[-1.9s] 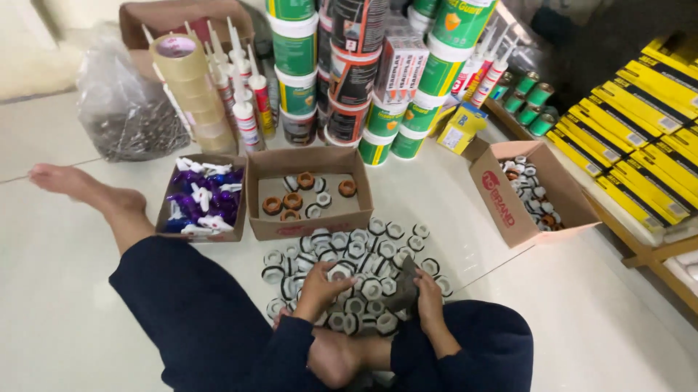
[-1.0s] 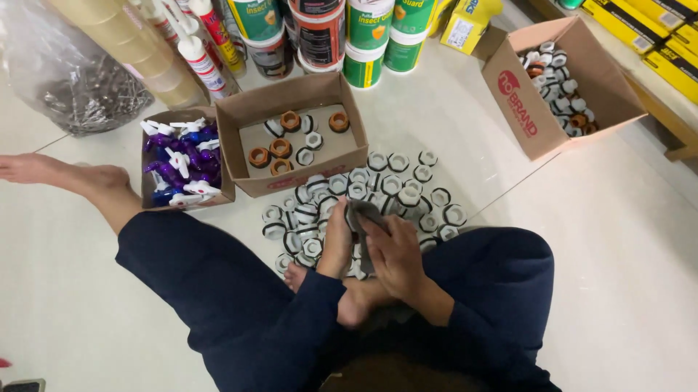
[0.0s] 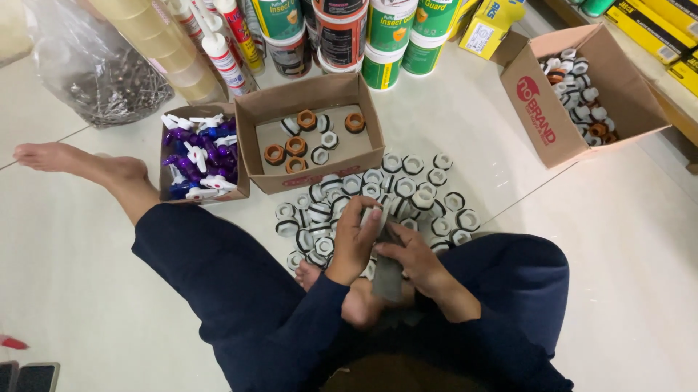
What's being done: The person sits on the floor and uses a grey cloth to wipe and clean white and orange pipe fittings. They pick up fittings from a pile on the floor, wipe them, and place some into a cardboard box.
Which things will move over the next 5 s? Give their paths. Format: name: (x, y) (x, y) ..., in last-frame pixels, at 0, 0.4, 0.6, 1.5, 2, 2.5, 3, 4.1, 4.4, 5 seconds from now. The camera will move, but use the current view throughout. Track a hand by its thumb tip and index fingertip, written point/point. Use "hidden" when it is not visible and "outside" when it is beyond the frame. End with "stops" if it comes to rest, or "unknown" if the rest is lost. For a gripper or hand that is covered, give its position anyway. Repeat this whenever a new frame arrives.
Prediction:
grey cloth: (387, 267) (391, 239) (388, 244) (402, 226) (377, 234) (388, 226) (441, 241) (384, 234) (384, 229) (385, 273)
white pipe fitting with black gasket: (371, 218) (376, 221) (379, 230) (381, 227) (364, 220) (377, 219) (320, 144) (314, 140) stops
left hand: (376, 206)/(378, 207) (378, 204)/(382, 209) (372, 213)/(382, 214) (383, 204)/(362, 216) (353, 208)/(367, 207) (365, 217)/(368, 209) (336, 139)/(302, 134) (339, 202)/(368, 215) (356, 211)/(377, 221) (348, 214)/(361, 200)
right hand: (377, 245)/(372, 232) (379, 235)/(387, 230) (376, 243)/(387, 240) (408, 216)/(400, 205) (368, 255)/(371, 240) (394, 221)/(386, 212) (456, 219)/(446, 214) (379, 252)/(373, 236) (382, 246)/(371, 227) (392, 251)/(379, 244)

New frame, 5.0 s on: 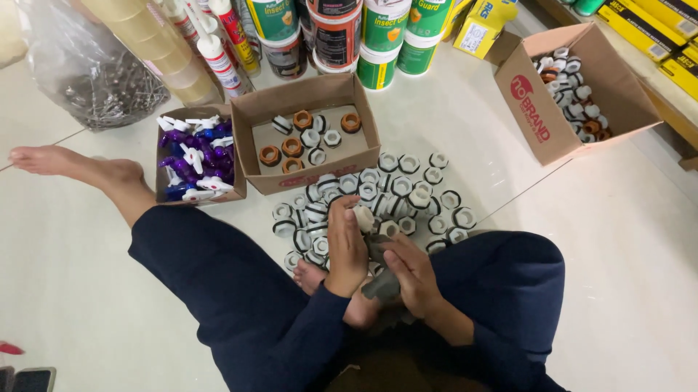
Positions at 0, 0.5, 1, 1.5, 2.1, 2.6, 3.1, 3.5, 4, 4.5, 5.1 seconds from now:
grey cloth: (382, 270) (406, 228) (379, 233) (372, 233) (393, 291) (403, 248) (400, 252) (393, 243) (398, 224) (383, 259) (380, 283)
white pipe fitting with black gasket: (363, 219) (379, 230) (359, 226) (358, 222) (365, 236) (286, 132) (314, 122) stops
white pipe fitting with black gasket: hidden hidden hidden hidden hidden hidden (288, 229) (345, 226) (368, 231) (353, 223) (362, 230)
left hand: (344, 211)/(357, 198) (368, 217)/(379, 233) (358, 218)/(369, 221) (347, 214)/(373, 226) (374, 236)/(368, 226) (304, 153)/(287, 152) (294, 225)/(275, 222) (335, 211)/(356, 223) (355, 214)/(370, 225) (340, 208)/(361, 210) (373, 221)/(369, 224)
right hand: (388, 248)/(376, 241) (416, 234)/(404, 220) (378, 249)/(372, 225) (374, 248)/(366, 229) (383, 252)/(367, 246) (410, 239)/(400, 226) (403, 244)/(398, 232) (402, 233)/(401, 217) (400, 222)/(391, 209) (382, 261)/(380, 256) (369, 258)/(360, 246)

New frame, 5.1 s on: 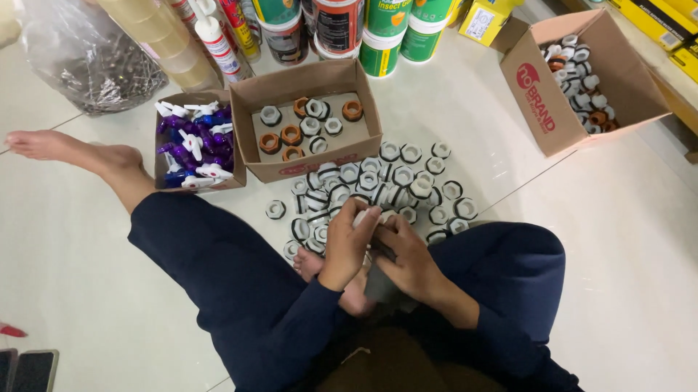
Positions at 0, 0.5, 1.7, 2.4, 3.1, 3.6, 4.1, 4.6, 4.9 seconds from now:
grey cloth: (382, 272) (386, 259) (419, 214) (384, 248) (401, 228) (378, 191) (375, 198) (365, 193) (379, 217)
white pipe fitting with black gasket: (364, 219) (373, 228) (389, 221) (302, 143) (273, 124) stops
white pipe fitting with black gasket: hidden hidden hidden hidden (328, 200) (360, 203) (353, 203) (349, 198) (359, 198)
left hand: (376, 210)/(371, 213) (377, 211)/(376, 228) (374, 209)/(388, 212) (321, 144)/(286, 126) (335, 203)/(319, 191) (355, 190)/(368, 201) (342, 189)/(354, 199) (343, 187)/(354, 199) (337, 186)/(341, 181)
right hand: (371, 248)/(363, 235) (377, 243)/(383, 239) (441, 193)/(432, 193) (402, 223)/(390, 222) (428, 215)/(428, 210) (371, 209)/(363, 188) (366, 214)/(351, 202) (368, 208)/(356, 183) (387, 192)/(368, 184)

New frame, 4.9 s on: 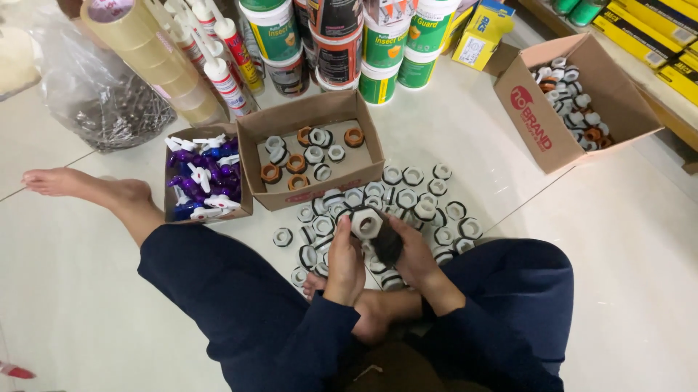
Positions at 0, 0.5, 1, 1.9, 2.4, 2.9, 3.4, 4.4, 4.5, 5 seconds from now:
grey cloth: (386, 242) (385, 241) (392, 260) (384, 248) (412, 244) (393, 241) (404, 235) (382, 220) (394, 240) (384, 229)
white pipe fitting with black gasket: (366, 224) (376, 224) (371, 221) (371, 224) (296, 151) (293, 141) stops
white pipe fitting with black gasket: hidden hidden hidden hidden hidden (373, 205) (368, 216) (365, 222) (364, 222) (370, 221)
left hand: (345, 214)/(347, 208) (373, 211)/(376, 210) (384, 219)/(372, 210) (357, 216)/(364, 215) (305, 139)/(284, 145) (374, 207)/(372, 202) (357, 198)/(382, 216) (363, 203)/(368, 213) (361, 199)/(367, 211) (364, 199)/(369, 205)
right hand: (393, 216)/(374, 209) (369, 251)/(370, 240) (394, 230)/(392, 232) (377, 215)/(362, 213) (412, 218)/(416, 210) (393, 221)/(396, 216) (404, 217)/(402, 211) (383, 222)/(379, 217) (398, 218)/(389, 220) (381, 218)/(379, 216)

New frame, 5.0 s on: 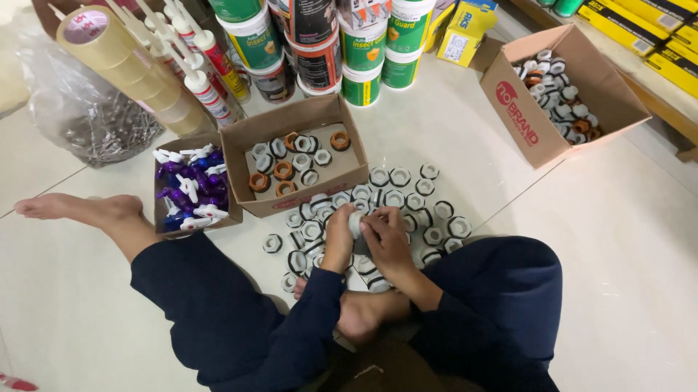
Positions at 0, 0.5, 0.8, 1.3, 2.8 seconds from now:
grey cloth: (368, 233) (366, 242) (362, 248) (357, 253) (362, 243)
left hand: (349, 203)/(355, 208) (350, 208)/(357, 206) (344, 215)/(349, 225) (351, 224)/(359, 229) (330, 228)/(344, 221)
right hand: (364, 222)/(362, 220) (362, 232)/(363, 224) (356, 251)/(355, 235) (358, 258)/(364, 252) (371, 232)/(360, 214)

